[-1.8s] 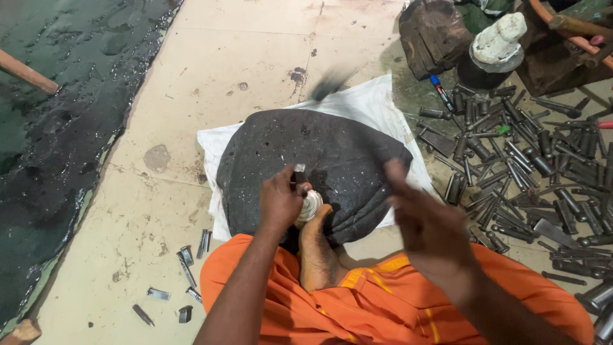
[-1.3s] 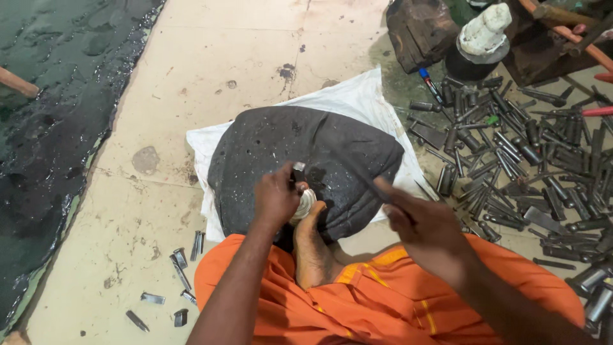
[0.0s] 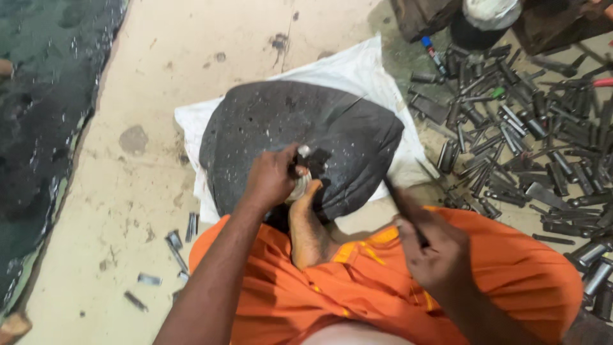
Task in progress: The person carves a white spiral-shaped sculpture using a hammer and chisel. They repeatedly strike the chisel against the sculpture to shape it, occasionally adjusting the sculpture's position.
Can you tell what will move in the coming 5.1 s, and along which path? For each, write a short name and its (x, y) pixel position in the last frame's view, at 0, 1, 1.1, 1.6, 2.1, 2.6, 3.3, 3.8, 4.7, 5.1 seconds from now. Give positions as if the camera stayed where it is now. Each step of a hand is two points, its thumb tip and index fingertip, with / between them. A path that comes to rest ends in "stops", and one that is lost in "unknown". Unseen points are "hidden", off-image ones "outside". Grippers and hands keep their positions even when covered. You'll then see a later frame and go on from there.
claw hammer with black handle: (395, 196) (408, 197) (373, 217) (397, 220) (412, 206) (365, 182) (325, 168) (363, 145) (380, 147) (324, 145)
short steel chisel: (300, 159) (306, 172) (307, 172) (308, 180) (280, 145) (287, 149) (289, 155) (294, 155) (295, 154) (288, 152)
left hand: (302, 164)/(299, 144) (302, 178)/(309, 160) (305, 180)/(310, 161) (305, 188)/(308, 175) (288, 155)/(293, 142) (292, 159)/(287, 151) (287, 164)/(291, 152) (292, 162)/(297, 154) (289, 161)/(298, 150) (288, 159)/(291, 151)
right hand: (399, 220)/(402, 194) (397, 252)/(408, 228) (391, 255)/(400, 230) (389, 263)/(400, 244) (407, 249)/(414, 227) (379, 221)/(380, 185) (362, 206)/(353, 170) (366, 199)/(370, 162) (377, 205)/(379, 169) (362, 184)/(351, 152)

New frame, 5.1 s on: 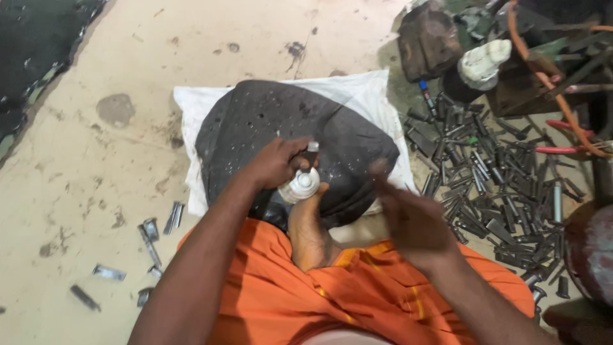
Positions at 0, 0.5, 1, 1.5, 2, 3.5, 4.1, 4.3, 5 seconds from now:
claw hammer with black handle: (364, 153) (373, 126) (343, 157) (338, 157) (334, 162) (416, 229) (414, 228) (411, 227) (396, 194)
short steel chisel: (310, 154) (303, 152) (298, 155) (291, 160) (288, 166) (279, 176) (290, 170) (293, 167) (276, 147)
white spiral sculpture: (300, 184) (300, 184) (300, 184) (300, 184) (300, 184) (299, 175) (302, 190) (302, 189) (287, 190)
left hand: (309, 161)/(313, 154) (303, 161)/(302, 152) (297, 165)/(294, 148) (292, 168)/(293, 156) (294, 168)/(288, 160) (314, 181)/(279, 170) (295, 210)/(305, 169) (289, 204)/(312, 169) (286, 159)/(283, 142)
right hand: (395, 195)/(390, 164) (386, 180)/(383, 150) (371, 198)/(356, 166) (373, 198)/(359, 178) (371, 211)/(358, 180) (422, 263)/(429, 241) (419, 266)/(425, 245) (417, 267)/(423, 246) (408, 240)/(412, 214)

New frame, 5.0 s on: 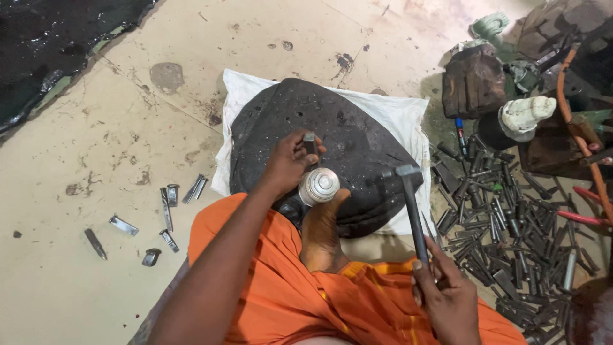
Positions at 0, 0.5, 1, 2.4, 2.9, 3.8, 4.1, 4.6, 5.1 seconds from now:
claw hammer with black handle: (415, 218) (403, 188) (376, 171) (362, 179) (351, 192) (385, 217) (419, 202) (310, 151) (321, 142)
short steel chisel: (310, 146) (327, 158) (320, 162) (308, 174) (306, 178) (308, 180) (308, 181) (300, 181) (316, 160)
left hand: (316, 160)/(318, 143) (324, 165)/(331, 157) (319, 170)/(326, 152) (321, 178)/(307, 159) (312, 180)/(307, 168) (314, 188)/(314, 171) (312, 183)/(308, 173) (311, 183)/(304, 175) (323, 162)/(319, 154)
right hand: (417, 266)/(427, 242) (413, 236)/(422, 200) (407, 220)/(401, 180) (413, 235)/(396, 196) (410, 243)/(397, 207) (429, 245)/(421, 218) (436, 231)/(449, 202) (320, 177)/(315, 166) (330, 171)/(340, 176)

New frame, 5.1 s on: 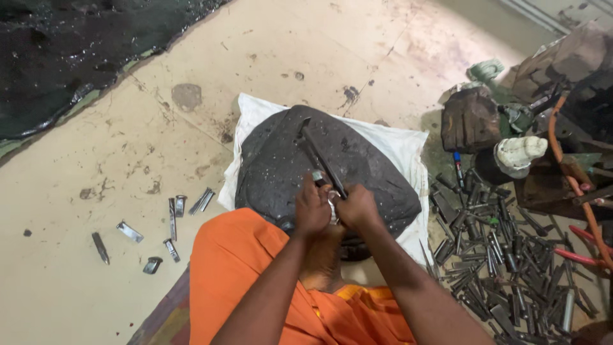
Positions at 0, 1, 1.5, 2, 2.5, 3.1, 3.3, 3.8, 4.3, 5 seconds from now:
claw hammer with black handle: (326, 165) (410, 187) (473, 130) (385, 183) (433, 159) (403, 185) (378, 199) (405, 197) (384, 201) (402, 217)
short steel chisel: (320, 181) (338, 172) (337, 177) (333, 180) (330, 183) (328, 187) (326, 186) (328, 191) (330, 195) (331, 198)
left hand: (327, 183)/(322, 176) (333, 180)/(338, 158) (332, 185)/(338, 160) (326, 190)/(334, 165) (330, 190)/(328, 178) (332, 190)/(326, 183) (334, 192)/(327, 186) (333, 196)/(327, 187) (346, 204)/(330, 190) (334, 199)/(329, 186)
right hand: (333, 193)/(341, 198) (414, 235)/(417, 210) (440, 199)/(448, 162) (411, 229)/(407, 192) (437, 225)/(434, 190) (429, 245)/(430, 210) (422, 253)/(407, 214) (427, 240)/(423, 214) (424, 247)/(411, 217) (433, 251)/(432, 228)

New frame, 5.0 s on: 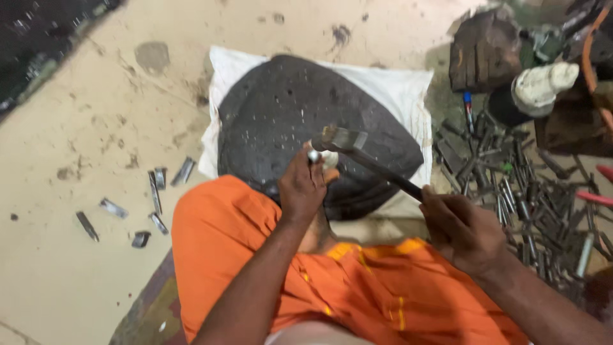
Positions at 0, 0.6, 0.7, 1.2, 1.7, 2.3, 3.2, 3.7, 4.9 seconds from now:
claw hammer with black handle: (388, 175) (438, 198) (456, 215) (411, 209) (421, 132) (504, 77) (464, 124) (406, 187) (406, 98)
short steel chisel: (314, 158) (298, 160) (268, 133) (324, 120) (316, 122) (329, 123) (340, 128) (321, 105) (313, 111)
left hand: (318, 159)/(311, 145) (307, 157)/(302, 149) (279, 136)/(270, 128) (326, 130)/(324, 119) (323, 131)/(319, 120) (327, 130)/(328, 113) (334, 132)/(343, 125) (325, 118)/(322, 107) (315, 120)/(319, 111)
right hand: (424, 210)/(420, 186) (433, 235)/(451, 211) (434, 248)/(446, 227) (411, 244)/(410, 225) (431, 169)/(435, 132) (451, 122)/(449, 117) (436, 176)/(432, 166) (408, 226)/(415, 193) (419, 139)/(415, 108)

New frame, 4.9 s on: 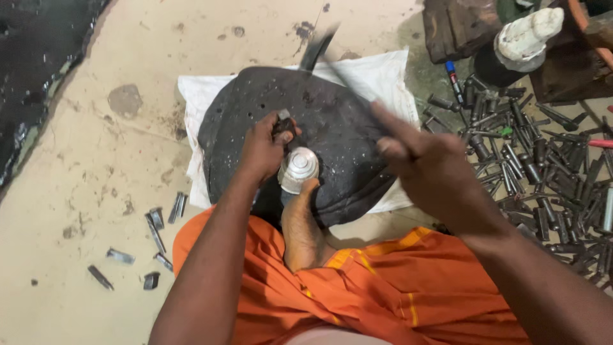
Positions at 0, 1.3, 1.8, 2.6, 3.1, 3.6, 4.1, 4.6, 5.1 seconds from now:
claw hammer with black handle: (362, 101) (378, 109) (384, 202) (483, 98) (369, 159) (478, 154) (369, 187) (444, 198) (374, 211)
short steel chisel: (284, 124) (255, 124) (284, 125) (313, 133) (317, 140) (319, 146) (320, 155) (318, 161) (317, 166)
left hand: (288, 132)/(290, 122) (265, 127)/(264, 118) (297, 134)/(286, 120) (322, 145)/(312, 127) (323, 148)/(317, 130) (323, 151)/(321, 134) (315, 162)/(327, 142) (315, 167)/(322, 153) (310, 168)/(325, 153)
right hand: (384, 141)/(375, 109) (393, 161)/(395, 120) (398, 240)/(396, 212) (443, 171)/(451, 145) (393, 205)/(393, 172) (421, 211)/(437, 177) (385, 235)/(390, 204) (407, 239)/(418, 216) (381, 251)/(387, 232)

